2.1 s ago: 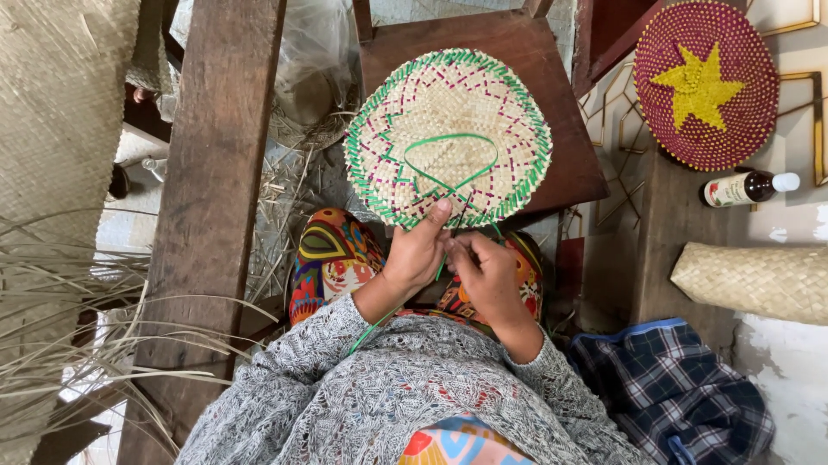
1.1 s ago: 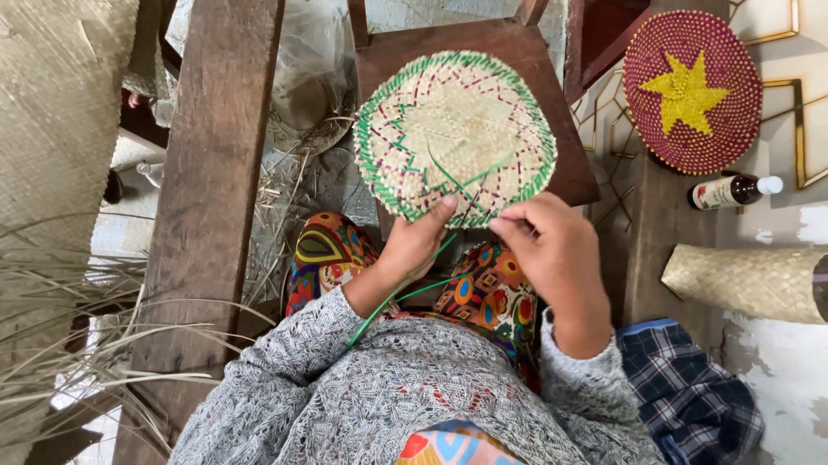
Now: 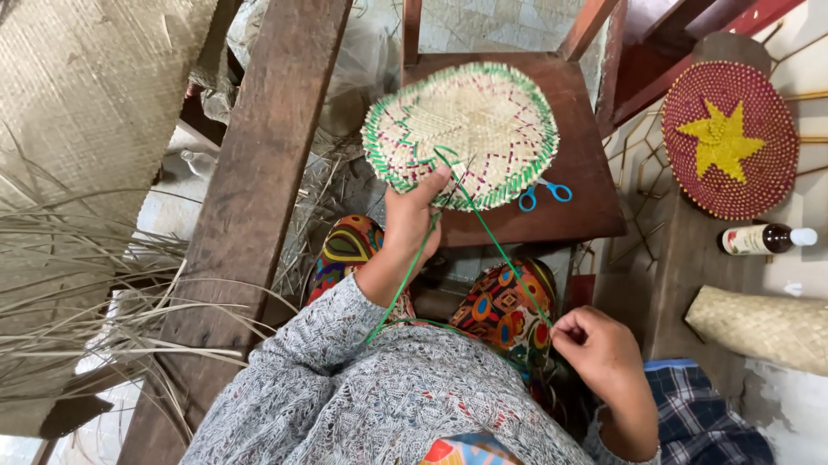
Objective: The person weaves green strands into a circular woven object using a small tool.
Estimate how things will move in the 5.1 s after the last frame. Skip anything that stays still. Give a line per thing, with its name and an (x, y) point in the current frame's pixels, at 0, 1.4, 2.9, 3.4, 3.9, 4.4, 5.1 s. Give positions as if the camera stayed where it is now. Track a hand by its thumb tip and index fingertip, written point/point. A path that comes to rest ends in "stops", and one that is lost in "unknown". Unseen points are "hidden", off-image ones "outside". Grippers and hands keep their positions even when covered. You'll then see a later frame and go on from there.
round woven straw mat with green rim: (461, 134) (475, 153) (508, 154) (508, 157) (490, 163) (453, 155) (490, 174)
long green strand: (507, 261) (488, 253) (474, 254) (471, 244) (555, 192) (539, 186) (508, 173)
left hand: (448, 170)/(428, 145) (463, 180)/(444, 169) (485, 205)/(483, 185) (477, 216)/(480, 180) (454, 211)/(452, 180) (425, 202)/(427, 179) (464, 215)/(466, 195)
right hand: (558, 335)/(560, 340) (509, 300)/(507, 318) (529, 225)/(532, 222) (501, 229)/(502, 231) (682, 162)/(672, 167) unknown

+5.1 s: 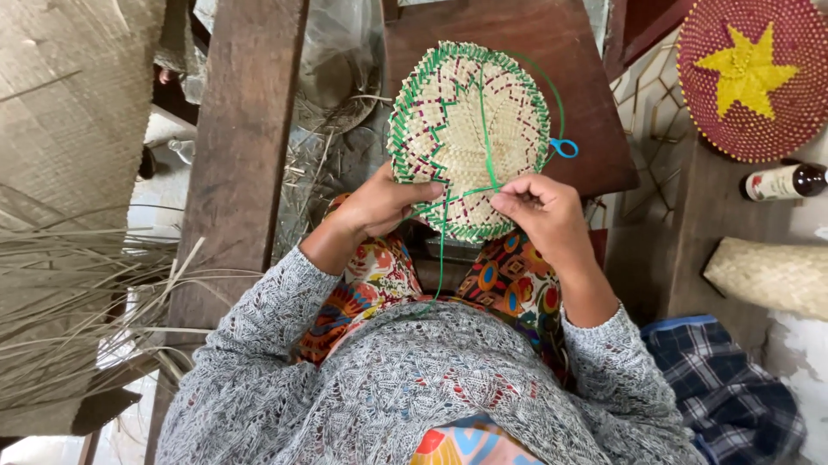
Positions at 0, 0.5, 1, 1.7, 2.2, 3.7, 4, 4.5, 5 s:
round woven straw mat with green rim: (468, 138) (482, 138) (492, 133) (480, 172) (435, 178) (449, 189) (444, 192) (453, 194) (463, 201)
long green strand: (486, 136) (618, 152) (616, 162) (572, 187) (573, 165) (510, 137) (509, 141) (494, 139) (562, 150)
left hand: (443, 185)/(445, 164) (454, 186)/(457, 166) (466, 186)/(469, 166) (440, 216)/(442, 198) (401, 232)/(408, 206) (425, 222)/(422, 228) (441, 237)/(431, 227) (422, 217)/(430, 204) (412, 217)/(428, 210)
right hand: (492, 199)/(500, 198) (494, 207)/(509, 202) (510, 185)/(524, 191) (712, 131)/(713, 142) (682, 162)/(682, 174) (477, 228)/(489, 233) (477, 236)/(490, 240) (461, 236)/(473, 239) (497, 224)/(507, 227)

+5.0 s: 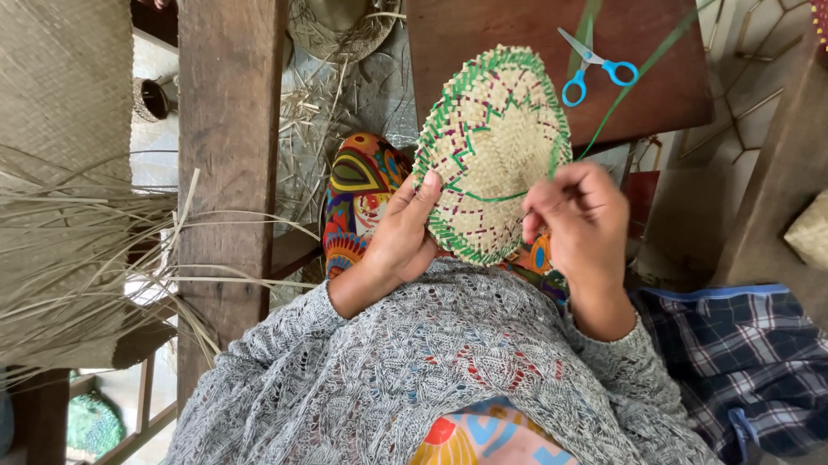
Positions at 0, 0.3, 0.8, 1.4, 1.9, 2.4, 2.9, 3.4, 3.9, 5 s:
round woven straw mat with green rim: (493, 155) (499, 163) (506, 175) (528, 184) (531, 185) (524, 190) (522, 191) (520, 190) (515, 191) (514, 194)
long green strand: (627, 90) (645, 88) (646, 63) (704, 215) (557, 377) (726, 292) (638, 359) (576, 379) (520, 373) (718, 189)
thin metal needle: hidden hidden hidden hidden (481, 249) (540, 217) (532, 225) (512, 233) (493, 241) (525, 206)
left hand: (431, 175)/(450, 166) (439, 177)/(462, 165) (458, 189)/(469, 173) (468, 198)/(470, 179) (480, 229)/(459, 170) (479, 220)/(478, 200) (480, 216)/(478, 202) (481, 213)/(479, 207) (478, 213)/(475, 210) (476, 222)/(474, 205)
right hand: (532, 186)/(545, 188) (542, 168)/(549, 177) (553, 187)/(557, 193) (518, 262)/(505, 252) (497, 275)/(514, 278) (588, 207)/(597, 215) (567, 228)/(563, 234) (534, 265)/(545, 269) (478, 285)/(498, 292) (562, 180)/(573, 182)

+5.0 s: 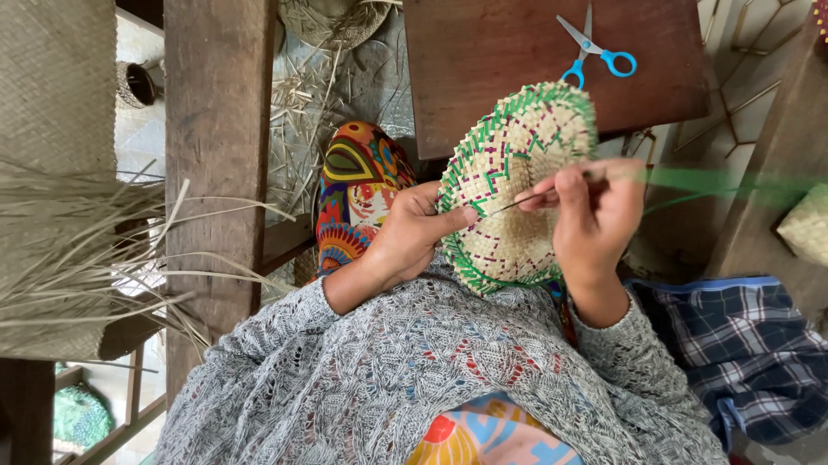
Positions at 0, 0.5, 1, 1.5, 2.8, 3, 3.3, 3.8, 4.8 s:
round woven straw mat with green rim: (515, 186) (510, 190) (526, 183) (525, 184) (513, 192) (506, 193) (499, 195) stops
long green strand: (724, 183) (722, 160) (730, 204) (614, 364) (723, 212) (736, 133) (701, 96) (645, 46) (667, 46)
thin metal needle: (528, 199) (522, 193) (539, 210) (512, 224) (531, 202) (526, 199) (515, 196) (510, 192) (516, 197)
left hand: (476, 215)/(474, 197) (478, 213)/(476, 200) (477, 206)/(477, 193) (478, 207)/(477, 196) (477, 215)/(481, 199) (485, 227)/(483, 200) (476, 222)/(473, 200) (483, 213)/(479, 199) (482, 232)/(482, 185)
right hand: (566, 172)/(576, 175) (556, 148)/(569, 154) (582, 196)/(591, 201) (555, 243)/(545, 248) (569, 164)/(576, 177) (565, 160)/(579, 170) (543, 148)/(558, 155) (528, 150)/(541, 157) (538, 159)/(552, 170)

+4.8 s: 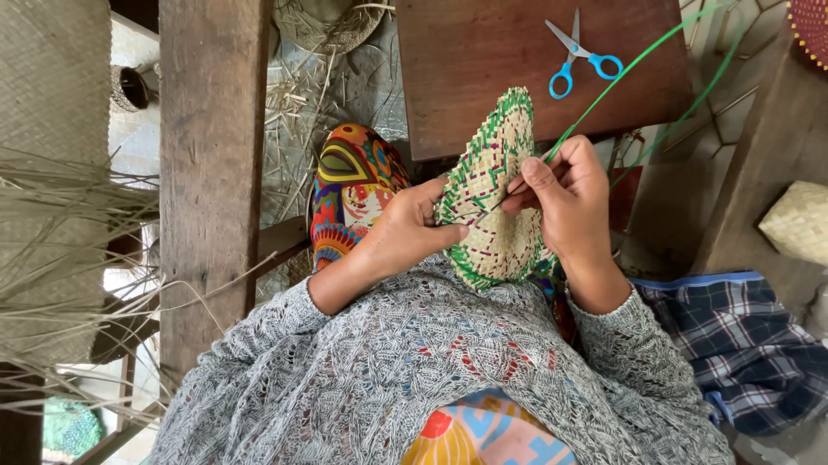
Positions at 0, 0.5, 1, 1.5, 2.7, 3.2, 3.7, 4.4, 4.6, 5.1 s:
round woven straw mat with green rim: (492, 192) (488, 192) (493, 188) (488, 196) (476, 185) (479, 74) (483, 105) (450, 71) (446, 66) (456, 84)
long green strand: (653, 46) (686, 55) (718, 75) (604, 10) (506, 165) (455, 50) outside outside outside (472, 224)
thin metal needle: (510, 195) (512, 192) (506, 198) (499, 193) (485, 193) (476, 133) (462, 174) (478, 169) (476, 162) hidden
left hand: (477, 229)/(476, 183) (469, 227)/(473, 188) (459, 225)/(463, 192) (454, 201)/(459, 211) (470, 182)/(471, 192) (463, 145)/(473, 158) (457, 126)/(457, 131) (447, 118)/(448, 129) (439, 111)/(439, 118) (444, 98)/(414, 115)
right hand: (531, 157)/(545, 167) (540, 158)/(550, 168) (535, 170)/(552, 177) (511, 159)/(521, 167) (481, 238)/(497, 228) (483, 171)/(497, 166) (474, 211)/(482, 221) (490, 180)/(500, 172) (492, 167)/(493, 164) (522, 329)/(542, 334)

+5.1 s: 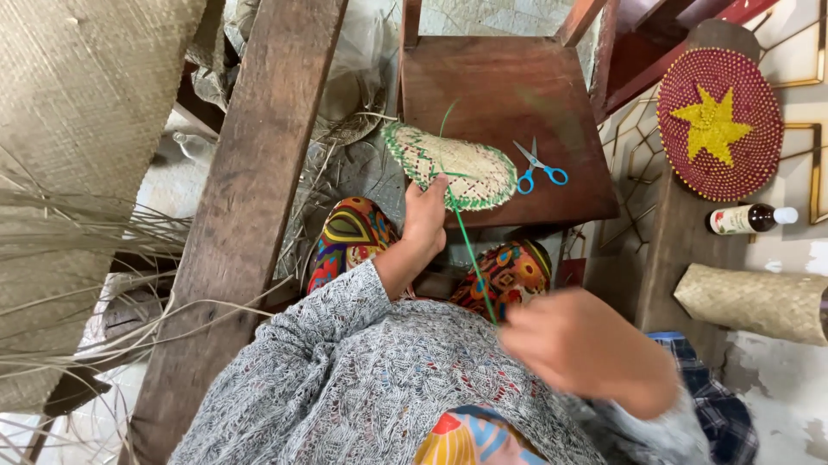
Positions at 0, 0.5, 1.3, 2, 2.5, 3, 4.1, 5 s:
round woven straw mat with green rim: (452, 165) (448, 139) (469, 125) (499, 132) (498, 119) (502, 160) (540, 189) (520, 178)
long green strand: (474, 261) (460, 315) (436, 408) (436, 346) (468, 320) (459, 331) (359, 337) (362, 332)
left hand: (444, 174)/(413, 187) (440, 152)/(437, 144) (452, 173)/(449, 186) (470, 159)/(463, 165) (478, 193)/(474, 197) (474, 213)/(463, 200) (495, 227)/(487, 213) (490, 206)/(481, 198)

